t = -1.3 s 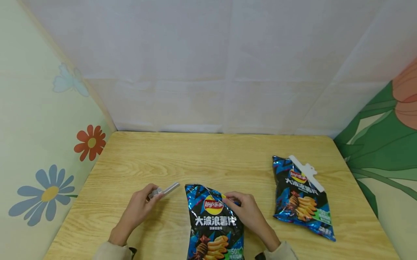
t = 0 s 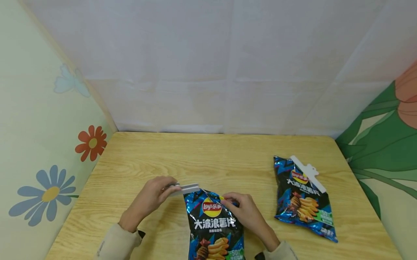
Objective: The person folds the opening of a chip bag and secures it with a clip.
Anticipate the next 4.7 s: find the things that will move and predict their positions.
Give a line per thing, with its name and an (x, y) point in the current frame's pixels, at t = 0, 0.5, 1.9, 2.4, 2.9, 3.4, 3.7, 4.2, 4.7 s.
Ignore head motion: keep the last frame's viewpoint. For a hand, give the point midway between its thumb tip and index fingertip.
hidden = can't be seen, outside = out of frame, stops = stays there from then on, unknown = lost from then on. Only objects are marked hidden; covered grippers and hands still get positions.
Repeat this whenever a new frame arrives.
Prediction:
gray bag clip: (183, 188) (191, 189) (200, 196) (200, 196) (199, 196) (199, 196) (202, 198) (210, 202) (212, 203)
left hand: (185, 190) (194, 188) (207, 194) (207, 193) (206, 192) (206, 192) (209, 194) (217, 198) (220, 198)
right hand: (226, 200) (223, 204) (221, 204) (225, 206) (234, 211) (235, 212) (234, 211) (233, 211) (237, 207)

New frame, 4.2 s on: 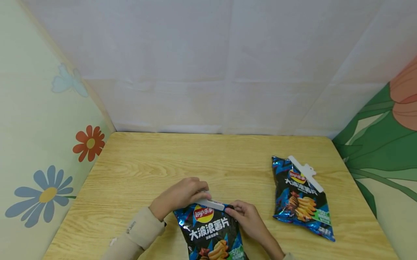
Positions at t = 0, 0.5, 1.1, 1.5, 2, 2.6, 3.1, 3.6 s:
blue and black chip bag: (212, 235) (212, 236) (212, 236) (211, 235) (211, 234) (211, 232) (211, 228) (215, 215)
gray bag clip: (208, 202) (211, 203) (216, 203) (217, 203) (217, 202) (220, 201) (221, 198) (224, 184)
left hand: (216, 198) (219, 198) (224, 200) (225, 199) (225, 198) (227, 197) (229, 193) (227, 176)
right hand: (232, 210) (236, 207) (238, 204) (239, 205) (239, 210) (241, 211) (239, 207) (243, 194)

